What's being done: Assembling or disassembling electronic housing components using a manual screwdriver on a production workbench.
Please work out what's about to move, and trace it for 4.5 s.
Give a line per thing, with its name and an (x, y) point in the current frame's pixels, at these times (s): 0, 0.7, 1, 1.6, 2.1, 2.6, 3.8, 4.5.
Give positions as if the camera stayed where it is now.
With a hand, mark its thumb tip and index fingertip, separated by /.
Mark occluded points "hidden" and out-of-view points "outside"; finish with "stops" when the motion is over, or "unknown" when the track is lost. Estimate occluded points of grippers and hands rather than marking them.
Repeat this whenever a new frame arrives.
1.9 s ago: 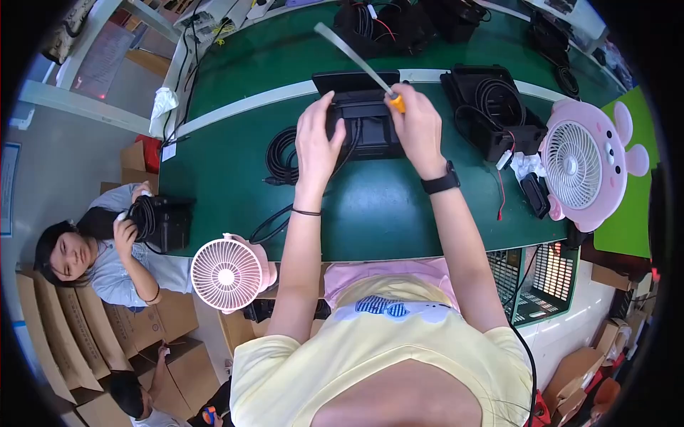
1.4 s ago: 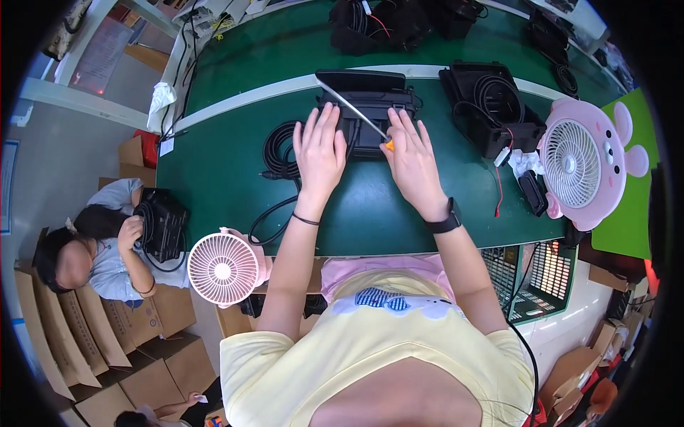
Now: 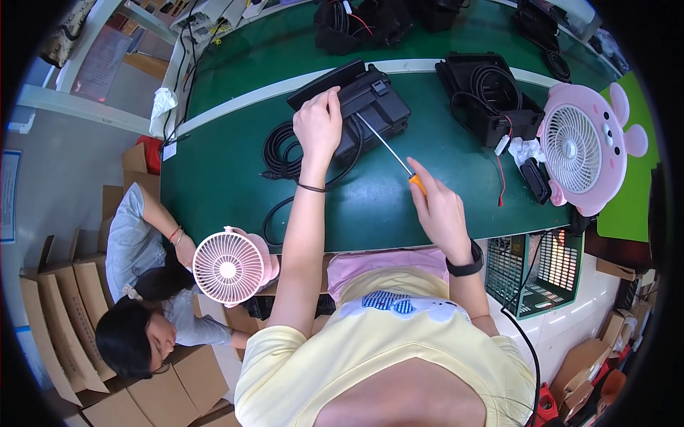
orange-handled screwdriver: (401, 161) (382, 168) (384, 171) (386, 185) (460, 125) (460, 137) (453, 144) (455, 146)
black hinged housing with panel: (358, 108) (357, 110) (357, 109) (354, 114) (369, 148) (359, 163) (226, 86) (226, 86)
black hinged housing with panel: (361, 25) (361, 25) (361, 25) (361, 25) (361, 25) (361, 25) (338, 23) (343, 47)
coiled black cable: hidden hidden hidden hidden (317, 19) (317, 19) (299, 24) hidden
white connector with red wire: (347, 7) (347, 7) (347, 7) (347, 7) (347, 7) (347, 7) (347, 7) (339, 38)
left hand: (334, 91)/(337, 87) (335, 92)/(337, 90) (334, 96)/(337, 92) (327, 105)/(333, 97) (363, 162)/(369, 157) (414, 190)/(428, 179) (307, 51)/(301, 42) (368, 71)/(353, 65)
right hand: (412, 187)/(412, 162) (400, 205)/(394, 175) (399, 206)/(395, 179) (397, 217)/(388, 191) (438, 135)/(444, 137) (424, 150)/(440, 149) (428, 156)/(435, 158) (430, 156)/(439, 157)

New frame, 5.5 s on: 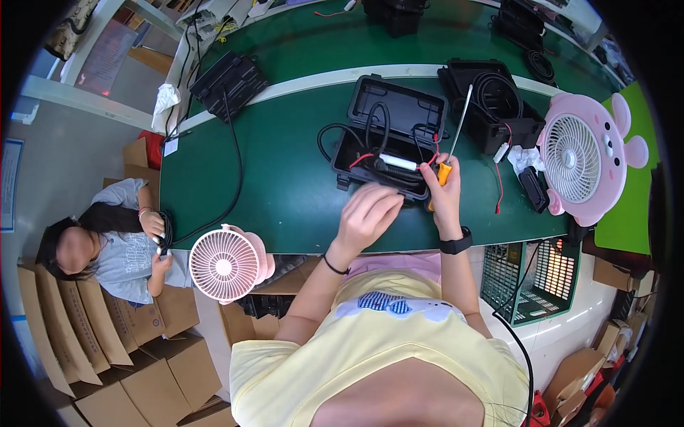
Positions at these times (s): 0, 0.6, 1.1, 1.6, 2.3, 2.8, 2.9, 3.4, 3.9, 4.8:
orange-handled screwdriver: (452, 149) (460, 150) (456, 152) (457, 142) (454, 138) (453, 139) (452, 139) (449, 136) (439, 83) (462, 128)
coiled black cable: (387, 171) (377, 157) (259, 123) stops
white connector with red wire: (398, 162) (350, 150) (324, 193) (337, 211) (353, 168) (380, 179) (373, 169) (401, 177) hidden hidden
left hand: (396, 203)/(397, 195) (359, 164)/(334, 151) (322, 206)/(330, 205) (341, 195)/(333, 165) (354, 136)/(335, 146) (380, 188)/(386, 175) (374, 172)/(371, 161) (414, 186)/(402, 157) (403, 207)/(389, 180) (383, 179)/(355, 169)
right hand: (422, 163)/(437, 158) (430, 170)/(444, 163) (426, 167)/(441, 163) (428, 161)/(442, 156) (429, 162)/(440, 155) (429, 161)/(441, 157) (429, 162)/(440, 157) (428, 157)/(441, 154) (426, 110)/(436, 100) (429, 147)/(448, 150)

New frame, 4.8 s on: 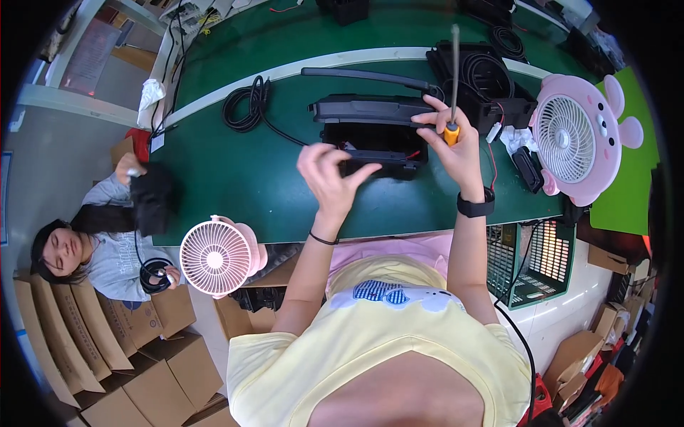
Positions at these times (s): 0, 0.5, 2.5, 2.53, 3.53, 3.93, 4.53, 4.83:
orange-handled screwdriver: (453, 107) (428, 119) (433, 129) (434, 127) (440, 104) (380, 111) (389, 92) (432, 124)
black hinged housing with panel: (372, 126) (367, 120) (362, 131) (362, 130) (363, 129) (361, 116) (346, 107) (353, 106)
left hand: (374, 162)/(345, 152) (343, 144)/(323, 131) (323, 150)/(300, 125) (324, 147)/(296, 121) (336, 137)/(304, 117) (337, 126)/(348, 106) (351, 140)/(343, 106) (364, 120)/(355, 83)
right hand: (420, 128)/(440, 130) (415, 135)/(425, 140) (405, 152)/(422, 157) (408, 147)/(423, 152) (406, 123)/(420, 129) (400, 126)/(402, 124) (388, 118)/(390, 100) (419, 143)/(429, 134)

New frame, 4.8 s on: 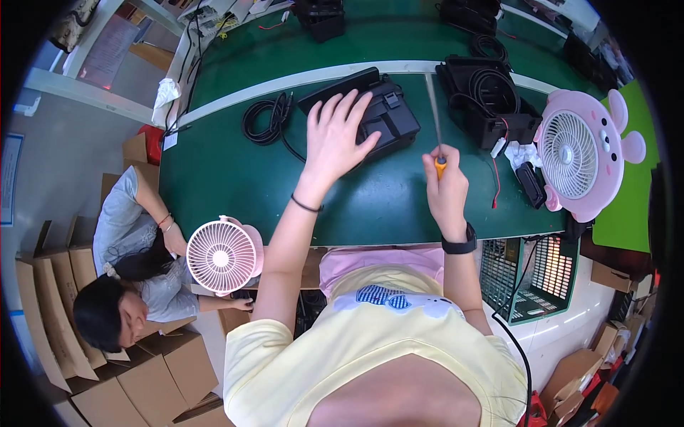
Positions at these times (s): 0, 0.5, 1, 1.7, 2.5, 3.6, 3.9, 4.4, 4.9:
orange-handled screwdriver: (438, 139) (412, 163) (402, 157) (396, 160) (389, 167) (472, 137) (459, 146) (454, 126) (441, 142)
black hinged housing with panel: (363, 117) (361, 109) (358, 107) (357, 108) (358, 107) (359, 136) (366, 159) (362, 140) (257, 118)
left hand: (373, 132)/(366, 95) (359, 93)/(357, 82) (341, 93)/(343, 86) (342, 92)/(344, 87) (338, 92)/(341, 88) (351, 151)/(344, 141) (395, 193)/(388, 174) (416, 165)/(415, 144) (287, 88)/(276, 72)
right hand: (425, 156)/(435, 148) (422, 186)/(424, 168) (415, 183)/(414, 162) (407, 186)/(406, 166) (398, 193)/(400, 169) (451, 154)/(457, 151) (427, 156)/(441, 155) (423, 136)/(434, 137) (419, 152)/(422, 153)

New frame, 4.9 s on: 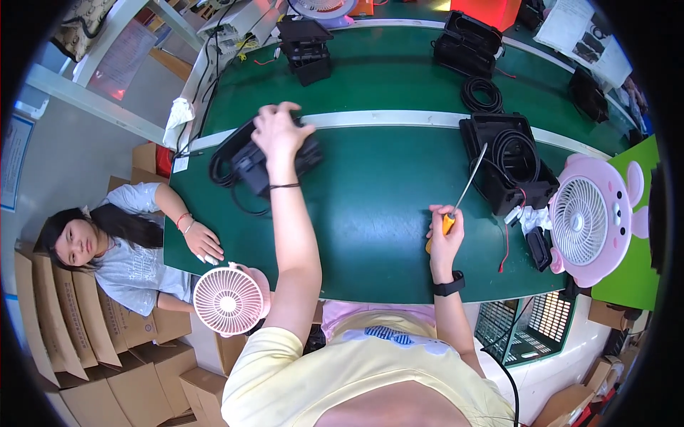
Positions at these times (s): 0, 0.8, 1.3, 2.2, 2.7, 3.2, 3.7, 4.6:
orange-handled screwdriver: (457, 203) (438, 199) (465, 209) (457, 211) (456, 217) (467, 221) (467, 226) (487, 186)
black hinged housing with panel: (273, 155) (220, 189) stops
black hinged housing with panel: (306, 50) (301, 64) (387, 175) (384, 201) (387, 202) (390, 206) (391, 211) (387, 219)
coiled black cable: hidden hidden hidden (394, 228) (294, 225) stops
white connector with red wire: hidden hidden hidden hidden (324, 239) (341, 210) (379, 221) hidden
left hand: (306, 130)/(295, 110) (309, 80)/(305, 74) (340, 176)/(374, 145) (397, 218)/(395, 189) (319, 237)/(307, 217) (348, 240)/(352, 231) (373, 226)/(363, 233) (381, 221)/(369, 231)
right hand: (434, 211)/(437, 212) (419, 214)/(421, 213) (443, 213)/(444, 214) (429, 222)/(443, 219) (429, 226)/(443, 223) (434, 228)/(452, 227) (435, 239)/(454, 234) (443, 202)/(465, 203)

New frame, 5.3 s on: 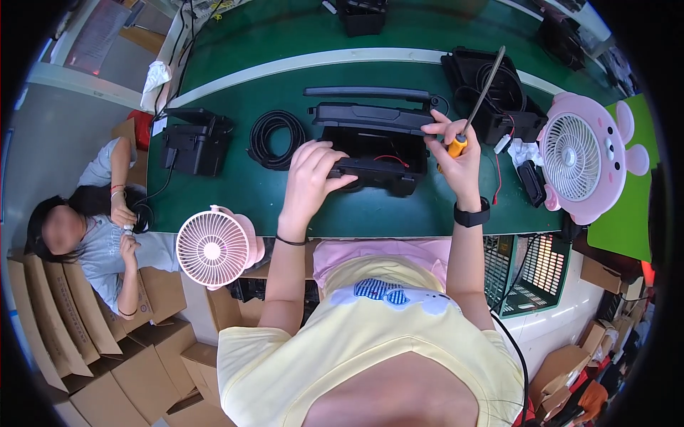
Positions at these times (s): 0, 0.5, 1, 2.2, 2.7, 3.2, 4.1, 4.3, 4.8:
orange-handled screwdriver: (470, 120) (464, 119) (413, 147) (437, 117) (375, 143) (392, 125) (398, 143) (398, 144) (395, 156)
black hinged housing with panel: (371, 142) (371, 139) (370, 134) (366, 128) (366, 115) (363, 109) (359, 93) (358, 90) (353, 90)
left hand: (351, 175)/(345, 149) (349, 168)/(339, 144) (346, 152)/(318, 132) (350, 144)/(326, 130) (349, 128)/(337, 95) (337, 126)/(339, 108) (333, 74)/(335, 68) stops
right hand: (429, 138)/(447, 139) (425, 138)/(442, 139) (387, 173)/(415, 162) (402, 141)/(425, 141) (395, 156)/(411, 140) (403, 144)/(416, 132) (414, 173)/(411, 150) (412, 173)/(408, 150) (406, 165)/(392, 150)

